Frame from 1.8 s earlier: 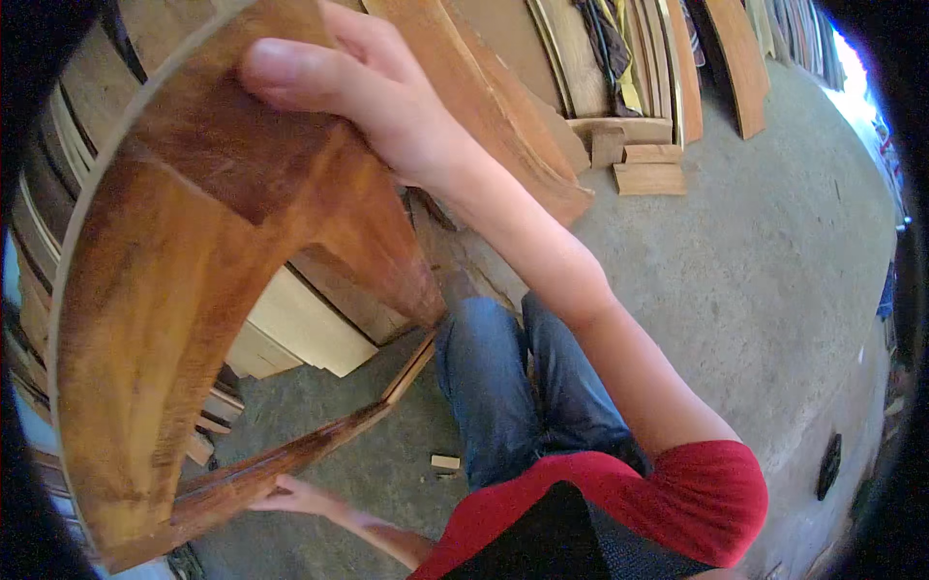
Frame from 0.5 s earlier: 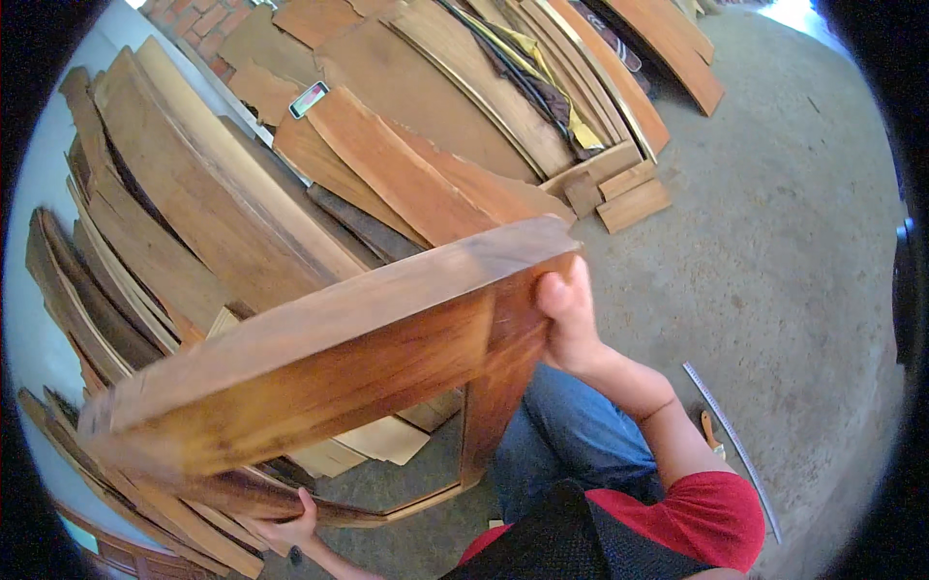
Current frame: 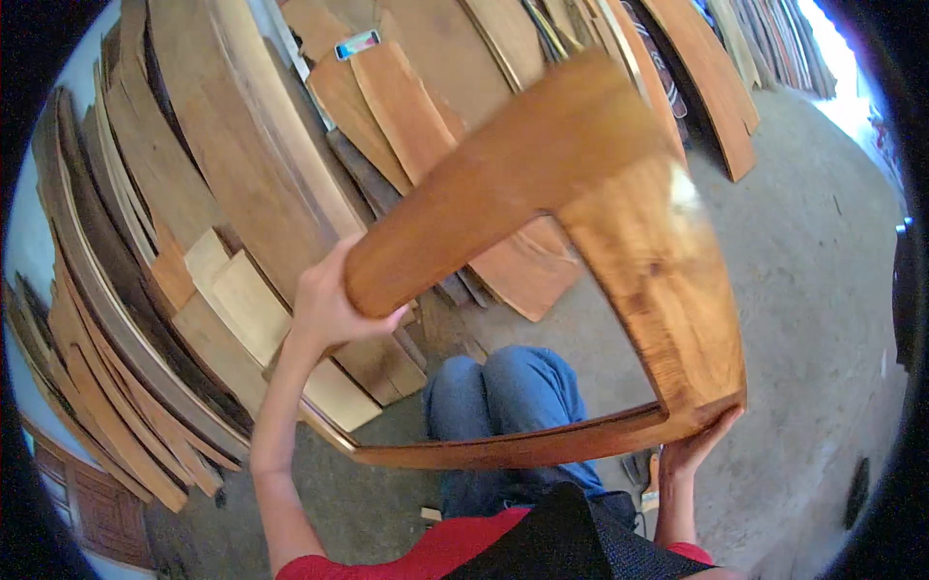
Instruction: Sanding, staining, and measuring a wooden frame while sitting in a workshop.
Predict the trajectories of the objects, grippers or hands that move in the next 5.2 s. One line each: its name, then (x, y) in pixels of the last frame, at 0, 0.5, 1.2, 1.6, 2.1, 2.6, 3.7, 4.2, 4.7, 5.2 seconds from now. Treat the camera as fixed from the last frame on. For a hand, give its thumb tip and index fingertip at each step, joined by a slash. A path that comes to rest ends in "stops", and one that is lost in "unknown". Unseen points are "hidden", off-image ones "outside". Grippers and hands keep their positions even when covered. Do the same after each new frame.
rectangular wooden frame: (464, 203) (507, 313) (477, 347) (486, 357) (531, 506) (531, 504) (492, 505) (524, 497) (466, 353) (461, 333)
left hand: (401, 306)/(370, 234) (535, 323)/(540, 267) (543, 350)/(531, 311) (559, 356)/(544, 329) (553, 353)/(540, 356) (539, 354)/(525, 356) (352, 468)/(344, 475) (342, 421)/(343, 436) (293, 432)/(304, 449) (268, 424)/(290, 444)
right hand: (739, 413)/(715, 378) (745, 450)/(736, 434) (710, 429)/(702, 420) (707, 432)/(700, 423) (696, 410)/(696, 399) (687, 399)/(691, 392) (621, 395)/(623, 387) (693, 368)/(693, 378) (664, 335)/(673, 345) (674, 272)/(687, 302)

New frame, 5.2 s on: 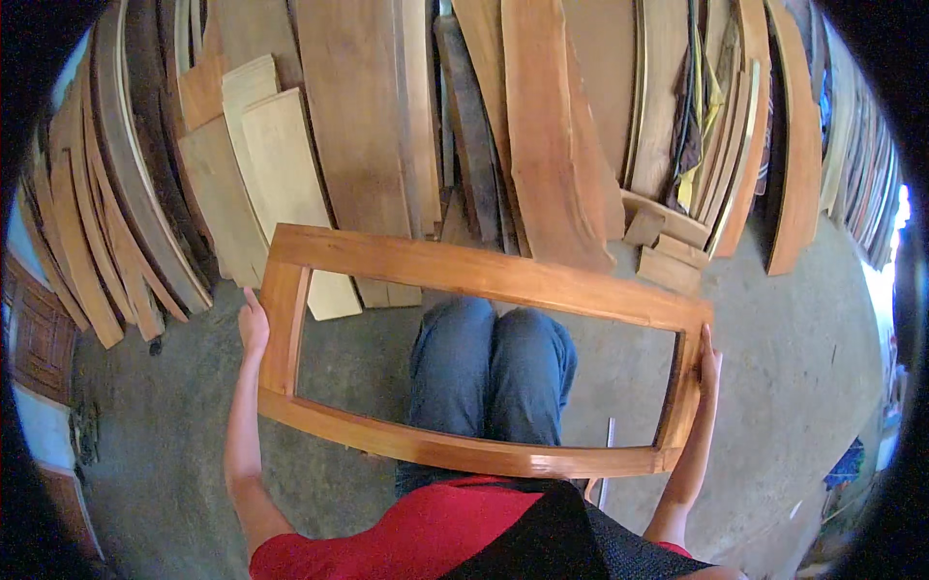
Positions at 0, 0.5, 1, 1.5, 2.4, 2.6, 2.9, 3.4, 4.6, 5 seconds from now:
rectangular wooden frame: (493, 275) (497, 306) (495, 307) (508, 295) (519, 307) (512, 306) (512, 307) (512, 307) (491, 304) (492, 305)
dark gray sandpaper: hidden (584, 459) (584, 459) (584, 459) (597, 463) (630, 434) (764, 441) (484, 277) (367, 276) (402, 272)
left hand: (246, 290)/(259, 318) (253, 325)/(264, 353) (235, 327)/(239, 344) (247, 315)/(242, 329) (272, 302)/(258, 296) (283, 289)/(272, 279) (368, 304)/(362, 291) (508, 307)/(505, 268) (405, 276)/(388, 258) (447, 273)/(427, 253)
right hand: (704, 324)/(699, 355) (698, 334)/(692, 362) (697, 335)/(691, 353) (691, 486)/(683, 491) (602, 474)/(607, 479) (620, 455)/(633, 454) (768, 458)/(763, 462) (513, 277)/(529, 253) (612, 285)/(612, 298) (616, 284)/(616, 298)

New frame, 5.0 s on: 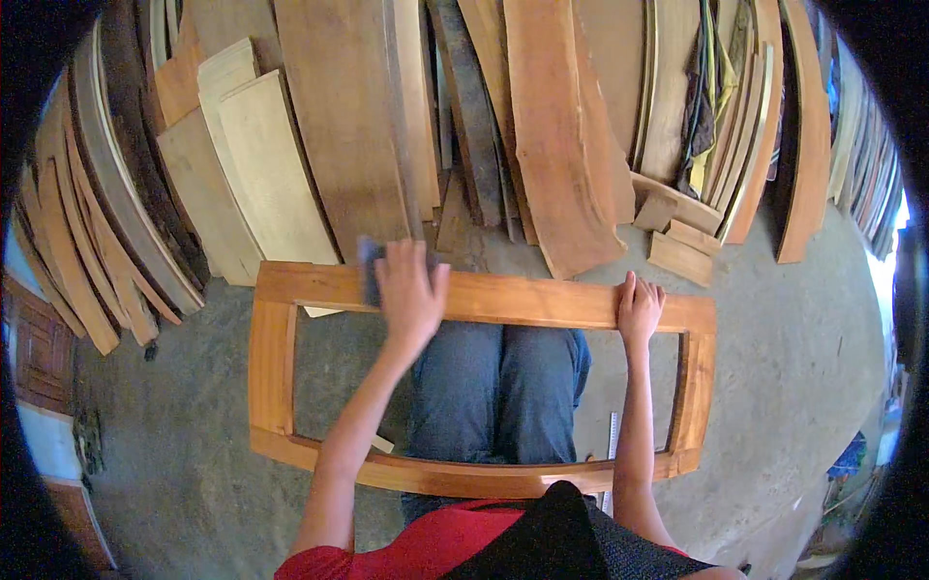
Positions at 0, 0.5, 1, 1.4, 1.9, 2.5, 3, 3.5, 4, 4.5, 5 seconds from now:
rectangular wooden frame: (493, 299) (504, 299) (484, 298) (452, 294) (452, 294) (489, 298) (468, 299) (486, 299) (545, 304) (488, 299) (486, 299)
dark gray sandpaper: (392, 270) (442, 274) (285, 273) (514, 281) (494, 285) (667, 310) (563, 292) (692, 322) (509, 285) (720, 329) (610, 294)
left hand: (443, 267)/(420, 245) (487, 290)/(477, 259) (316, 266)/(288, 241) (520, 269)/(504, 235) (348, 276)/(335, 250) (224, 383)/(223, 380) (234, 378)/(246, 393) (240, 376)/(249, 393) (243, 376)/(246, 388) (240, 374)/(249, 388) (241, 374)/(242, 384)
right hand: (630, 275)/(628, 289) (624, 277)/(623, 288) (624, 274)/(623, 288) (601, 271)/(609, 251) (427, 300)/(430, 257) (637, 280)/(641, 264) (502, 305)/(501, 273) (667, 290)/(671, 271) (451, 307)/(442, 280) (706, 293)/(710, 278) (576, 282)/(575, 261)

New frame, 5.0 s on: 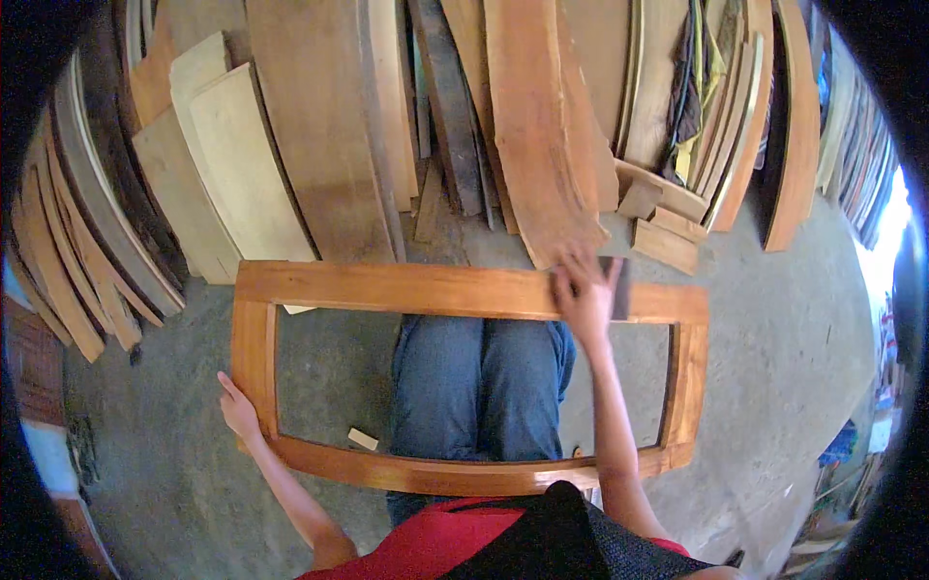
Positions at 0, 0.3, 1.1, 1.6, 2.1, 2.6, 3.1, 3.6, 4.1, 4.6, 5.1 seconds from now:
rectangular wooden frame: (472, 291) (464, 291) (474, 291) (422, 290) (448, 286) (465, 288) (449, 287) (462, 288) (453, 290) (451, 285) (459, 286)
dark gray sandpaper: (599, 287) (558, 294) (649, 298) (469, 302) (502, 278) (265, 277) (507, 269) (242, 266) (241, 416) (245, 302) (241, 357)
left hand: (225, 374)/(227, 383) (227, 374)/(235, 388) (223, 376)/(230, 385) (374, 313)/(340, 276) (526, 289)/(532, 237) (294, 259)/(269, 239) (548, 283)/(538, 234) (261, 244)/(234, 229) (246, 390)/(218, 379) (253, 291)/(226, 275) (254, 338)/(226, 320)
right hand: (564, 274)/(563, 253) (509, 305)/(503, 277) (619, 271)/(624, 249) (474, 259)/(479, 218) (580, 246)/(593, 229) (578, 247)/(588, 233) (581, 249)/(586, 236) (582, 247)/(584, 239) (583, 249)/(582, 245) (581, 248)/(582, 245) (577, 254)/(580, 252)

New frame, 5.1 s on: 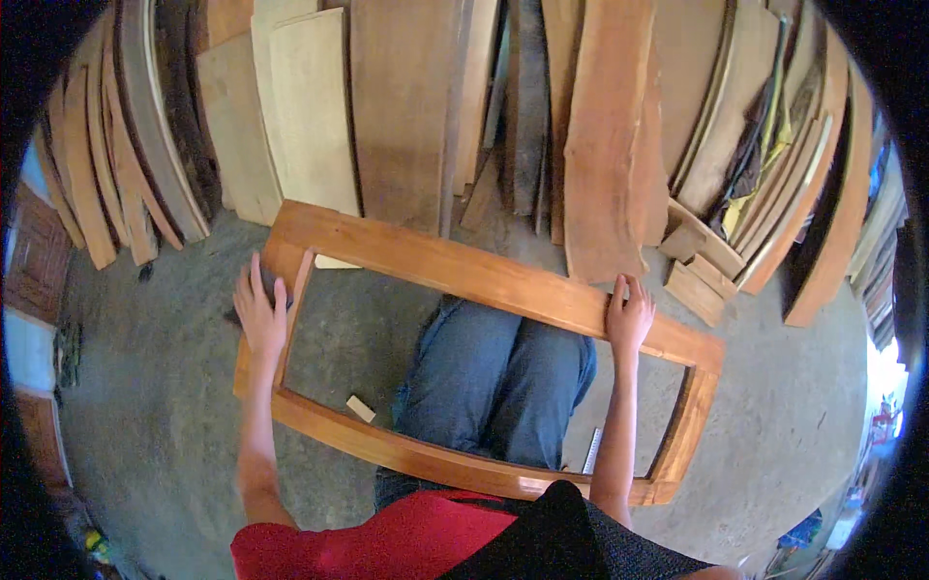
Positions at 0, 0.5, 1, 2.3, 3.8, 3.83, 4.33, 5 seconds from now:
rectangular wooden frame: (501, 281) (483, 272) (486, 268) (497, 276) (494, 281) (493, 281) (500, 282) (506, 286)
dark gray sandpaper: (261, 299) (246, 359) (313, 237) (278, 279) (254, 390) (257, 391) (381, 426) (314, 428)
left hand: (280, 282)/(255, 257) (265, 331)/(234, 312) (340, 223)/(308, 196) (314, 266)/(281, 238) (274, 381)/(244, 351) (280, 391)/(250, 358) (422, 461)/(426, 414) (350, 452)/(334, 405)

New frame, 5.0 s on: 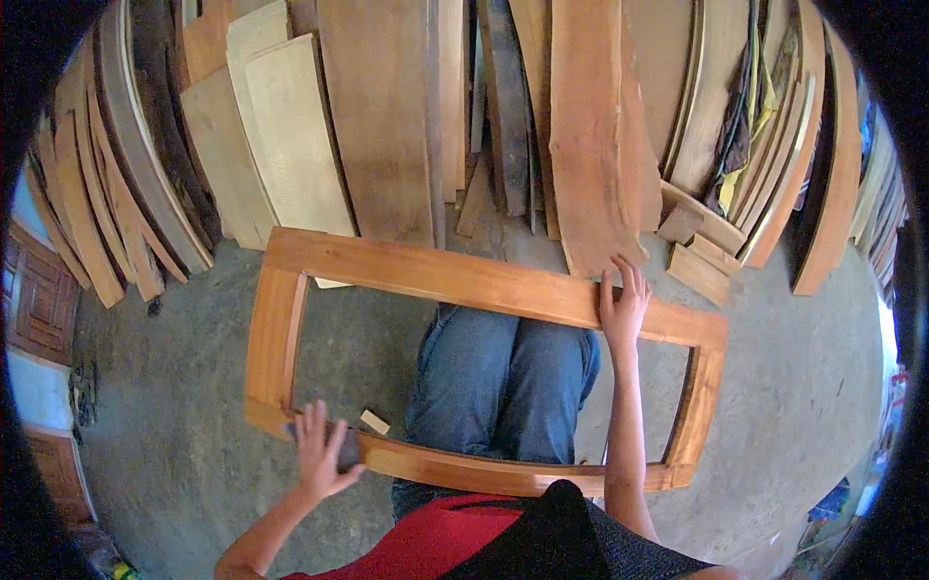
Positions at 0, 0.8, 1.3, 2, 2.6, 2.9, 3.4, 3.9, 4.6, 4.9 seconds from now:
rectangular wooden frame: (501, 287) (504, 288) (512, 289) (506, 286) (496, 286) (491, 283) (488, 283) (487, 282) (529, 293) (529, 293)
dark gray sandpaper: (327, 442) (514, 472) (658, 478) (705, 358) (711, 383) (703, 332) (546, 267) (712, 320) (456, 263) (470, 252)
left hand: (364, 463)/(344, 419) (492, 407)/(503, 389) (438, 434)/(435, 412) (451, 446)/(443, 417) (449, 443)/(443, 416) (450, 441)/(444, 413) (447, 438)/(438, 407) (446, 437)/(436, 403) (449, 393)/(439, 356) (497, 271)/(483, 226)
right hand: (609, 276)/(615, 264) (517, 477)/(506, 447) (661, 481)/(674, 461) (703, 356)/(722, 341) (710, 383)/(727, 367) (700, 331)/(717, 314) (547, 277)/(559, 238) (707, 319)/(720, 306) (449, 273)/(473, 238) (556, 237)/(569, 213)

